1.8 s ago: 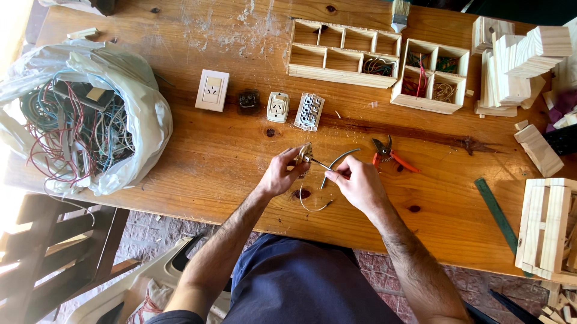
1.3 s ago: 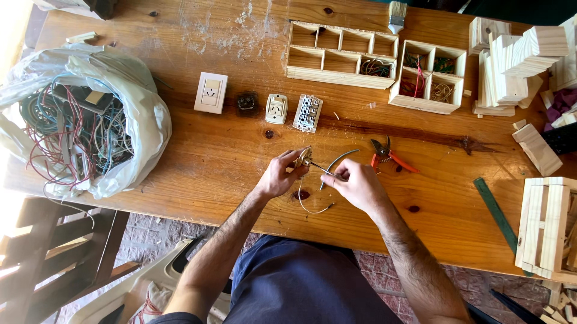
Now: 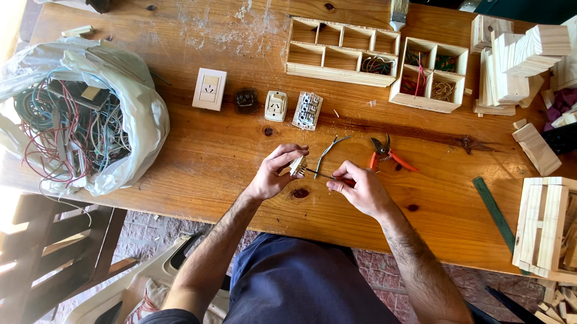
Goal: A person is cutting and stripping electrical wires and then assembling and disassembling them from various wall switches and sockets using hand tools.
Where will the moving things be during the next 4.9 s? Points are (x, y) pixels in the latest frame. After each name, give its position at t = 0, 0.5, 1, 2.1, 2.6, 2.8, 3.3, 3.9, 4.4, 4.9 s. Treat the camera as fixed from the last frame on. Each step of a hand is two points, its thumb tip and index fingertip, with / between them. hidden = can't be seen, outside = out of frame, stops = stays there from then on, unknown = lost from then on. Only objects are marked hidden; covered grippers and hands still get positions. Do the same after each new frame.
cream socket module with terminals: (298, 166) (298, 167) (298, 166) (293, 156) (291, 156) (291, 155) (289, 153) (291, 152) (294, 153) (294, 156)
short white wire: (321, 156) (312, 149) (306, 140) (310, 181) (308, 181) (307, 181) (304, 167) (303, 165) (303, 168) (301, 177)
left hand: (305, 175)/(306, 151) (305, 176)/(307, 153) (305, 174)/(307, 152) (296, 169)/(299, 141) (298, 170)/(299, 141) (297, 170)/(299, 143) (294, 166)/(294, 135) (295, 165)/(295, 135) (298, 166)/(298, 137) (296, 171)/(294, 138)
right hand: (327, 184)/(333, 178) (322, 193)/(331, 178) (329, 176)/(332, 191) (328, 182)/(334, 173) (329, 182)/(331, 179) (329, 180)/(332, 184) (321, 173)/(329, 172) (321, 173)/(331, 178) (321, 176)/(333, 178) (323, 177)/(333, 174)

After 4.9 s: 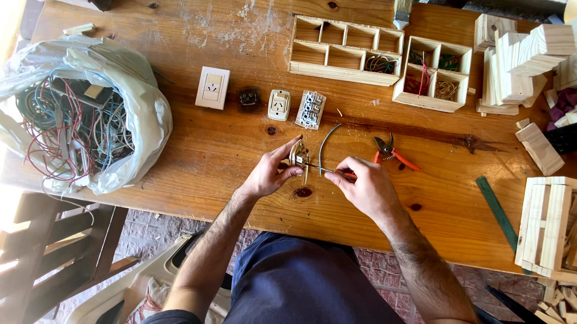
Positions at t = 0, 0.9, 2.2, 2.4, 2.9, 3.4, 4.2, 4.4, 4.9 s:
cream socket module with terminals: (298, 155) (290, 166) (291, 167) (291, 167) (293, 167) (292, 161) (295, 164) stops
short white wire: (306, 176) (269, 194) (263, 195) (262, 196) (264, 196) (269, 190) (269, 197) (268, 202) (269, 202)
left hand: (300, 169)/(299, 136) (294, 148)/(304, 146) (297, 151)/(307, 152) (297, 150)/(307, 151) (299, 151)/(310, 150) (294, 146)/(306, 141) (297, 148)/(308, 145) stops
right hand: (327, 176)/(338, 172) (323, 183)/(328, 170) (322, 180)/(332, 174) (320, 176)/(334, 179) (323, 176)/(332, 175) (329, 185)/(332, 175) (329, 182)/(325, 177) (332, 180)/(329, 180) (321, 187)/(323, 170)

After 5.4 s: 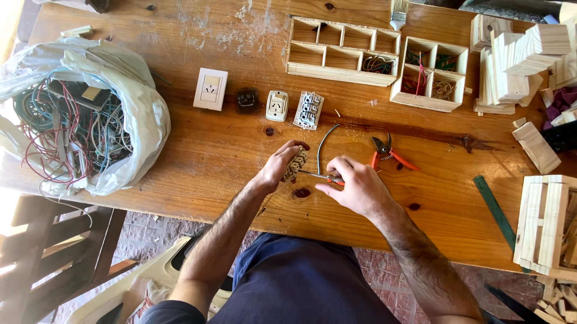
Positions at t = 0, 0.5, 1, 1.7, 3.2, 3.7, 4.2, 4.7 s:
right hand: (319, 186)/(328, 172) (316, 178)/(327, 173) (319, 172)/(331, 176) (316, 183)/(326, 173) (318, 174)/(327, 172) (320, 180)/(327, 175) (321, 185)/(328, 169) (322, 172)/(329, 178)

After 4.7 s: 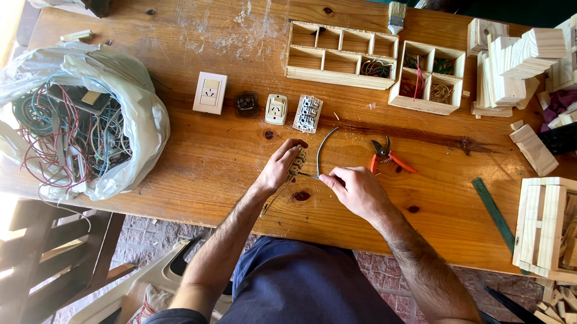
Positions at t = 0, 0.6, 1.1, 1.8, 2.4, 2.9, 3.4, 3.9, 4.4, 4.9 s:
red-handled screwdriver: (325, 179) (325, 182) (324, 181) (327, 181) (327, 184) (345, 182) (358, 175) stops
short white wire: (272, 199) (274, 199) (275, 198) (279, 200) (278, 201) (288, 202) (304, 198) (297, 206) (307, 204) (316, 205)
left hand: (297, 148)/(307, 146) (298, 148)/(307, 145) (296, 146)/(306, 144) (296, 147)/(305, 144) (297, 148)/(307, 145) (297, 150)/(305, 145) (298, 157)/(301, 144) (291, 156)/(298, 151) (301, 166)/(300, 153) (300, 181)/(300, 152)
right hand: (322, 177)/(328, 182) (319, 185)/(328, 186) (319, 181)/(329, 184) (324, 191)/(332, 177) (324, 189)/(332, 182) (337, 185)/(340, 185) (352, 181)/(363, 173) (304, 222)/(307, 209) (322, 213)/(324, 211) (329, 191)/(332, 187)

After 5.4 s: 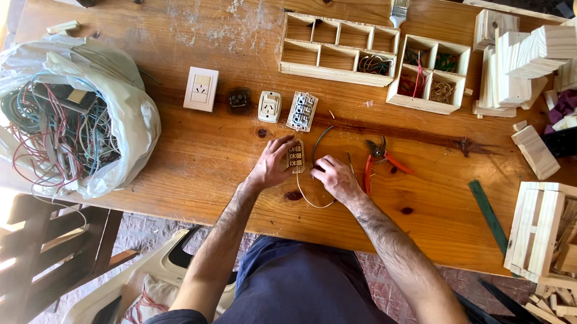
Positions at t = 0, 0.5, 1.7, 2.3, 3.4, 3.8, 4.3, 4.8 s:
short blue wire: (315, 148) (334, 167) (330, 174) (345, 188) (348, 180) stops
left hand: (293, 169)/(299, 141) (294, 165)/(295, 135) (324, 183)/(325, 177) (326, 189)/(329, 186) (335, 181)/(336, 181) (336, 181)/(338, 181) (330, 179)/(335, 175) (331, 181)/(334, 176)
right hand: (320, 170)/(314, 173) (331, 166)/(325, 167) (331, 163)/(332, 159) (349, 183)/(347, 180) (349, 175)/(348, 170) (351, 172)/(353, 171) (354, 171)/(357, 172) (352, 173)/(352, 174)

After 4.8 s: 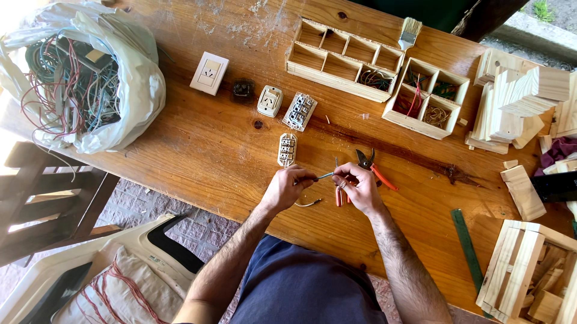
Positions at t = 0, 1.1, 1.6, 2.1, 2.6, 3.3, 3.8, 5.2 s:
cream socket module with terminals: (287, 149) (287, 149) (287, 149) (287, 149) (287, 149) (287, 149) (287, 149) (306, 154)
short blue wire: (326, 176) (322, 172) (328, 183) (310, 187) (326, 180) (316, 181) (314, 183) (336, 187)
left hand: (313, 181)/(316, 177) (291, 175)/(296, 169) (305, 185)/(305, 184) (299, 186)/(299, 182) (298, 194)/(298, 191) (302, 179)/(300, 176) (298, 179)/(297, 177) (316, 168)/(299, 148)
right hand: (333, 175)/(333, 176) (354, 166)/(354, 166) (338, 181)/(350, 155) (303, 188)/(300, 181) (300, 192)/(302, 191) (305, 180)/(308, 179) (305, 182)/(306, 178) (331, 192)/(337, 183)

